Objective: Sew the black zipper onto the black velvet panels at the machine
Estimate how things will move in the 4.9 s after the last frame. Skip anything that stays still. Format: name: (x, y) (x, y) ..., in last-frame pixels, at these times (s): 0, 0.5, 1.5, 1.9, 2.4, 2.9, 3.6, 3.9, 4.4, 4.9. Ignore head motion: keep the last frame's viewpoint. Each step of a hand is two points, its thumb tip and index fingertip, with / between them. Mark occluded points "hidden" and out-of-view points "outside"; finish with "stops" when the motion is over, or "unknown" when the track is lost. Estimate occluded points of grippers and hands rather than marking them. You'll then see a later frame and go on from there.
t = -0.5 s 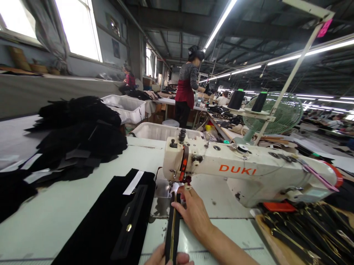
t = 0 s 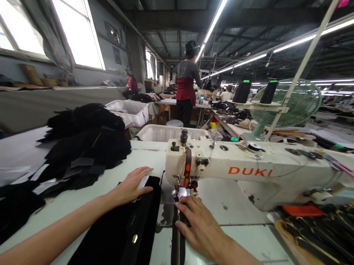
black zipper with gold teeth: (178, 236) (179, 232) (179, 231) (178, 229) (178, 224) (178, 219) (179, 219) (179, 222) (178, 220) (180, 234)
black velvet panel with leather trim: (124, 228) (149, 226) (148, 223) (147, 223) (148, 217) (149, 213) (150, 212) (150, 214) (150, 212) (142, 236)
left hand: (150, 188)/(153, 173) (163, 191)/(165, 186) (169, 229)/(177, 201) (166, 228)/(177, 205) (167, 226)/(177, 203) (164, 224)/(176, 202) (166, 216)/(176, 197) (167, 218)/(178, 197) (167, 218)/(179, 195) outside
right hand: (178, 224)/(173, 206) (180, 227)/(174, 208) (179, 226)/(175, 209) (177, 225)/(176, 208) (175, 220)/(175, 206) (172, 218)/(174, 205) (178, 212)/(175, 199) (177, 213)/(176, 198) (181, 214)/(177, 197) (205, 229)/(194, 217)

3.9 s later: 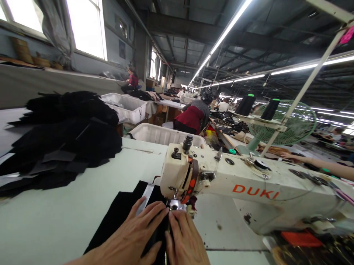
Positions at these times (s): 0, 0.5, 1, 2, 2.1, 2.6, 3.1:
black zipper with gold teeth: (167, 243) (167, 240) (169, 263) outside outside outside outside
black velvet panel with leather trim: (134, 231) (135, 227) outside outside outside outside outside
left hand: (155, 238)/(171, 212) (154, 238)/(173, 211) outside outside outside outside outside
right hand: (166, 230)/(167, 212) (171, 233)/(169, 212) (200, 257)/(188, 240) (201, 230)/(192, 216) (196, 250)/(187, 238) outside outside

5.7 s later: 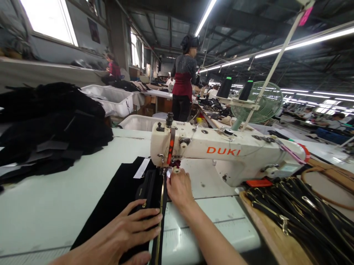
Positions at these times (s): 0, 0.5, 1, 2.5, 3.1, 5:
black zipper with gold teeth: (161, 208) (162, 204) (162, 196) (162, 178) (162, 176) hidden
black velvet panel with leather trim: (124, 208) (124, 205) hidden (133, 168) (133, 163) hidden
right hand: (170, 174)/(169, 174) (175, 178)/(170, 173) (174, 186)/(162, 178) (171, 189)/(160, 186) (172, 188)/(161, 179) unknown

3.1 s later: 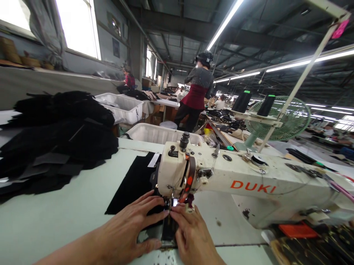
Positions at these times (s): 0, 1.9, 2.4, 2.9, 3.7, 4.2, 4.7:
black zipper with gold teeth: (169, 208) hidden hidden hidden outside outside (168, 264)
black velvet panel with leather trim: (137, 188) hidden hidden hidden (205, 261) outside (208, 259)
plain black velvet panel: hidden (58, 145) (64, 145) (55, 147) (92, 258) outside (126, 258)
left hand: (156, 242)/(170, 213) (84, 161)/(86, 150) (74, 142)/(67, 142) (64, 133)/(54, 134) (135, 222)/(150, 208) (146, 218)/(142, 221) (157, 236)/(171, 236)

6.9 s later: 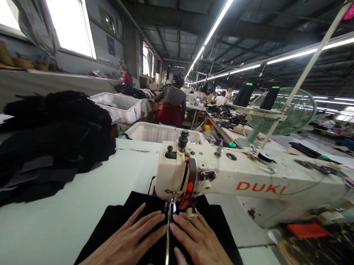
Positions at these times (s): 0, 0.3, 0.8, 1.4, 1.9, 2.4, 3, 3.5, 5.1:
black zipper with gold teeth: (168, 243) (168, 243) (168, 244) (170, 243) (169, 242) outside outside outside (167, 215)
black velvet panel with leather trim: (206, 236) (206, 236) (206, 237) (207, 233) (205, 231) outside outside outside (202, 225)
plain black velvet panel: (127, 235) (127, 235) (127, 236) (129, 235) (130, 236) outside outside outside (125, 218)
left hand: (139, 256)/(168, 230) (139, 256)/(168, 230) (139, 256)/(168, 230) (147, 245)/(173, 219) (146, 247)/(173, 219) outside/(168, 242) outside outside outside/(156, 252)
right hand: (173, 247)/(170, 227) (173, 248)/(170, 227) (174, 245)/(170, 227) (179, 231)/(171, 217) (178, 231)/(171, 216) (182, 254)/(175, 229) outside outside (166, 241)/(166, 248)

